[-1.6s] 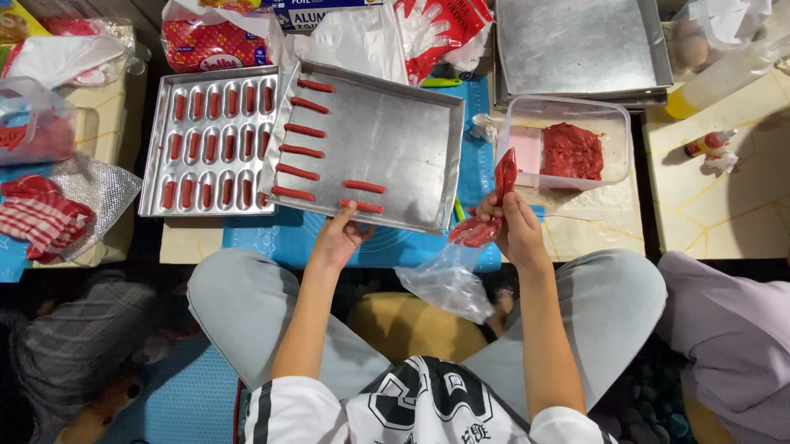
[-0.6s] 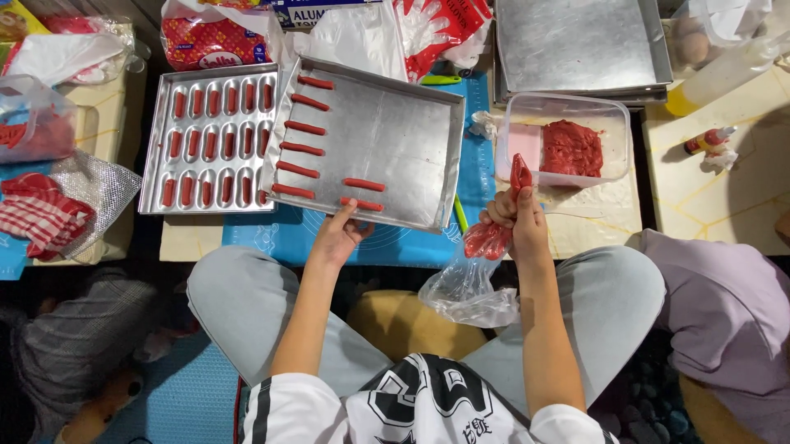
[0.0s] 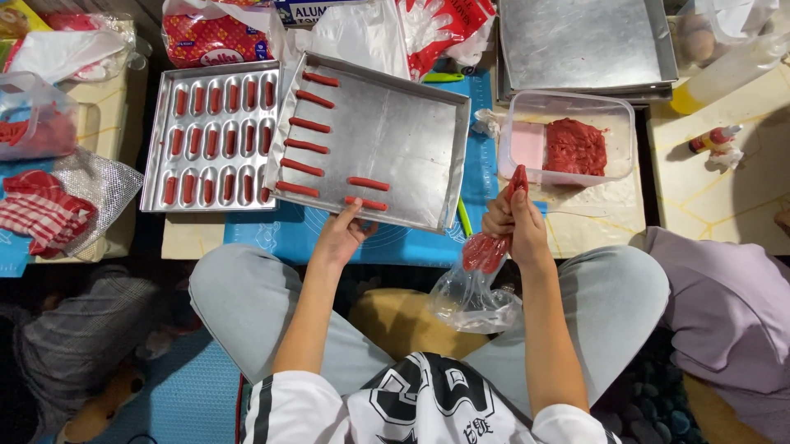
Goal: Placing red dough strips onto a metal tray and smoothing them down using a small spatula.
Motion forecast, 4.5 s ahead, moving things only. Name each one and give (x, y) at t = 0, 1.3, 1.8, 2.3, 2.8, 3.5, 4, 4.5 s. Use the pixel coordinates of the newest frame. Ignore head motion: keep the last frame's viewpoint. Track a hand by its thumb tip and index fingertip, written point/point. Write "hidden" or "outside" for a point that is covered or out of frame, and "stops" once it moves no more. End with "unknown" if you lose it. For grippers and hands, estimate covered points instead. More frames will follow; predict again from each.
flat metal tray with red dough strips: (368, 141) (386, 133) (386, 133) (387, 134) (386, 133) (382, 133) (379, 131) (376, 131)
clear piping bag of red dough: (489, 248) (474, 203) (499, 177) (498, 176) (496, 173) (482, 214) stops
left hand: (360, 203)/(356, 192) (375, 228)/(376, 203) (376, 229)/(379, 203) (377, 231)/(380, 206) (376, 230)/(377, 206) (374, 228)/(372, 203) stops
right hand: (526, 190)/(508, 211) (397, 176)/(426, 161) (387, 180)/(414, 164) (391, 180)/(409, 164) (397, 174)/(408, 165) (400, 172)/(410, 165) (412, 172)/(412, 167) (417, 171)/(414, 168)

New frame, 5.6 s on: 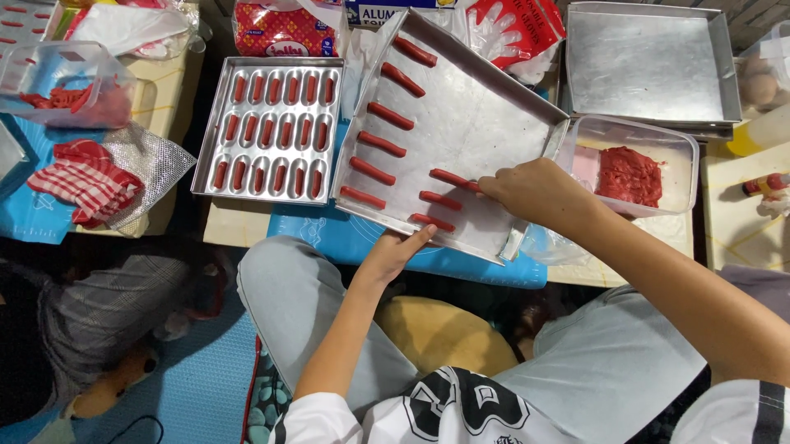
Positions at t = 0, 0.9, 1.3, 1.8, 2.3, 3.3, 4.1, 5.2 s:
flat metal tray with red dough strips: (447, 138) (444, 174) (449, 185) (451, 185) (455, 189) (452, 186) (463, 174) (474, 27)
clear piping bag of red dough: (551, 234) (574, 235) (580, 238) (538, 253) (500, 284) (479, 240) (472, 211) (390, 206)
left hand: (427, 236)/(422, 212) (413, 206)/(399, 192) (409, 207)/(397, 196) (409, 223)/(387, 201) (512, 307)/(510, 284) (469, 273)/(480, 268) (472, 265)/(482, 246) (400, 248)/(407, 244)
right hand: (502, 191)/(486, 187) (531, 198)/(539, 190) (541, 208)/(557, 206) (519, 224)/(520, 213) (518, 225)/(491, 221) (529, 221)/(515, 221) (501, 251)/(505, 245) (496, 105)/(505, 95)

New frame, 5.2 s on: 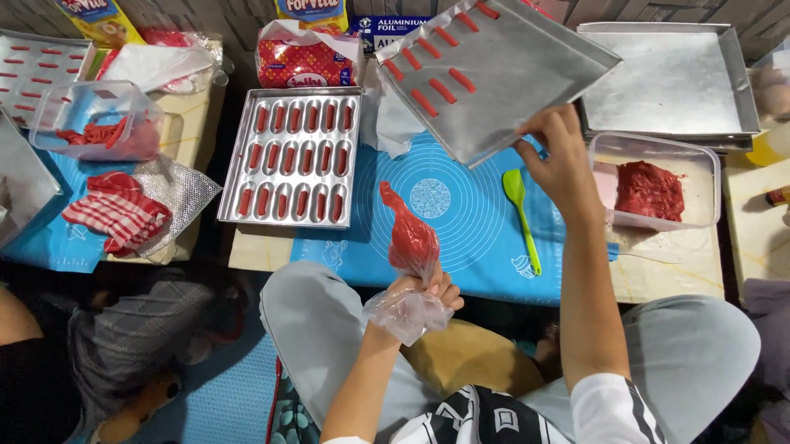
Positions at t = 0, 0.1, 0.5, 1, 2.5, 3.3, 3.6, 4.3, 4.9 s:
flat metal tray with red dough strips: (491, 68) (479, 83) (454, 114) (455, 126) stops
clear piping bag of red dough: (413, 244) (420, 243) (442, 237) (470, 252) (486, 275) (492, 293) stops
pink plastic dough scraper: (605, 185) (605, 185) (605, 185) (605, 185) hidden (479, 267) (474, 266) (460, 256) (477, 245)
left hand: (425, 287)/(431, 282) (428, 283)/(437, 277) (441, 277)/(458, 267) (474, 280)/(484, 285) (483, 301)/(482, 293) (501, 322)/(508, 331) (504, 327)/(508, 333) (496, 334)/(502, 338) (494, 338)/(498, 343)
right hand: (517, 142)/(525, 132) (494, 146)/(503, 135) (486, 201)/(489, 183) (619, 197)/(624, 194) (525, 264)/(512, 258) (514, 279)/(496, 271) (507, 275)/(489, 268) (493, 268)/(472, 258) (517, 250)/(493, 239)

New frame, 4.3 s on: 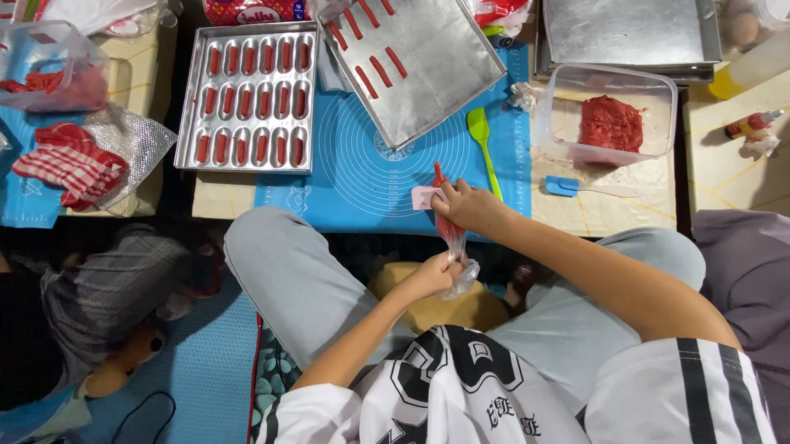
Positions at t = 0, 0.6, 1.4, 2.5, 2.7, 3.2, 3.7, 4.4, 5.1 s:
flat metal tray with red dough strips: (411, 55) (411, 55) (411, 55) (426, 38) (439, 28) (438, 39) (428, 61) (477, 97) (474, 105)
clear piping bag of red dough: (451, 229) (450, 228) (481, 222) (527, 186) (530, 188) (522, 198) (531, 201) (535, 198) (515, 188)
pink plastic dough scraper: (427, 197) (441, 182) (616, 128) stops
left hand: (460, 267)/(466, 271) (457, 269)/(460, 274) (486, 268)/(487, 272) (388, 109)/(376, 106) (391, 73)/(385, 87) (418, 99)/(411, 103) (390, 151)/(391, 141) (426, 191)/(437, 181) (421, 192)/(432, 183)
right hand: (458, 205)/(437, 196) (478, 182)/(455, 172) (518, 200)/(486, 221) (571, 125)/(543, 140) (575, 126)/(545, 142) (543, 147)/(528, 157) (549, 144)/(535, 175) (528, 135)/(523, 164) (490, 128)/(494, 140)

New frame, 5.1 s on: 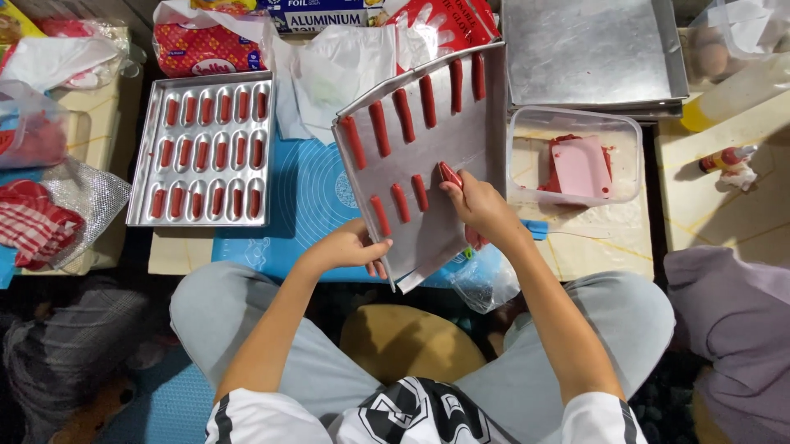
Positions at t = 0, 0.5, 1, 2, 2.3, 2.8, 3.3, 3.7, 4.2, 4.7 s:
flat metal tray with red dough strips: (426, 160) (424, 159) (424, 159) (422, 159) (421, 158) (420, 157) (418, 156) (417, 154) stops
right hand: (446, 180)/(454, 188) (443, 184)/(453, 190) (442, 185)/(453, 193) (442, 189)/(451, 198) (443, 191)/(451, 199) (444, 192)/(448, 201) (443, 196)/(449, 202) (441, 199)/(448, 202) (442, 201)/(449, 206) (441, 202)/(450, 210)

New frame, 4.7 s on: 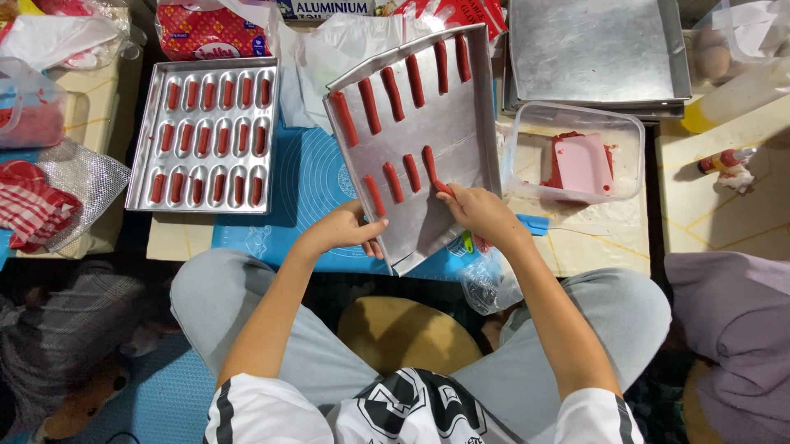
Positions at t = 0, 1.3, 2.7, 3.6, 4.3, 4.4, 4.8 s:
flat metal tray with red dough strips: (416, 142) (425, 152) (432, 153) stops
clear piping bag of red dough: (481, 244) (493, 225) (489, 227) stops
right hand: (442, 195)/(450, 203) (483, 169)/(485, 171) (474, 165)/(476, 178) (465, 166)/(473, 172) stops

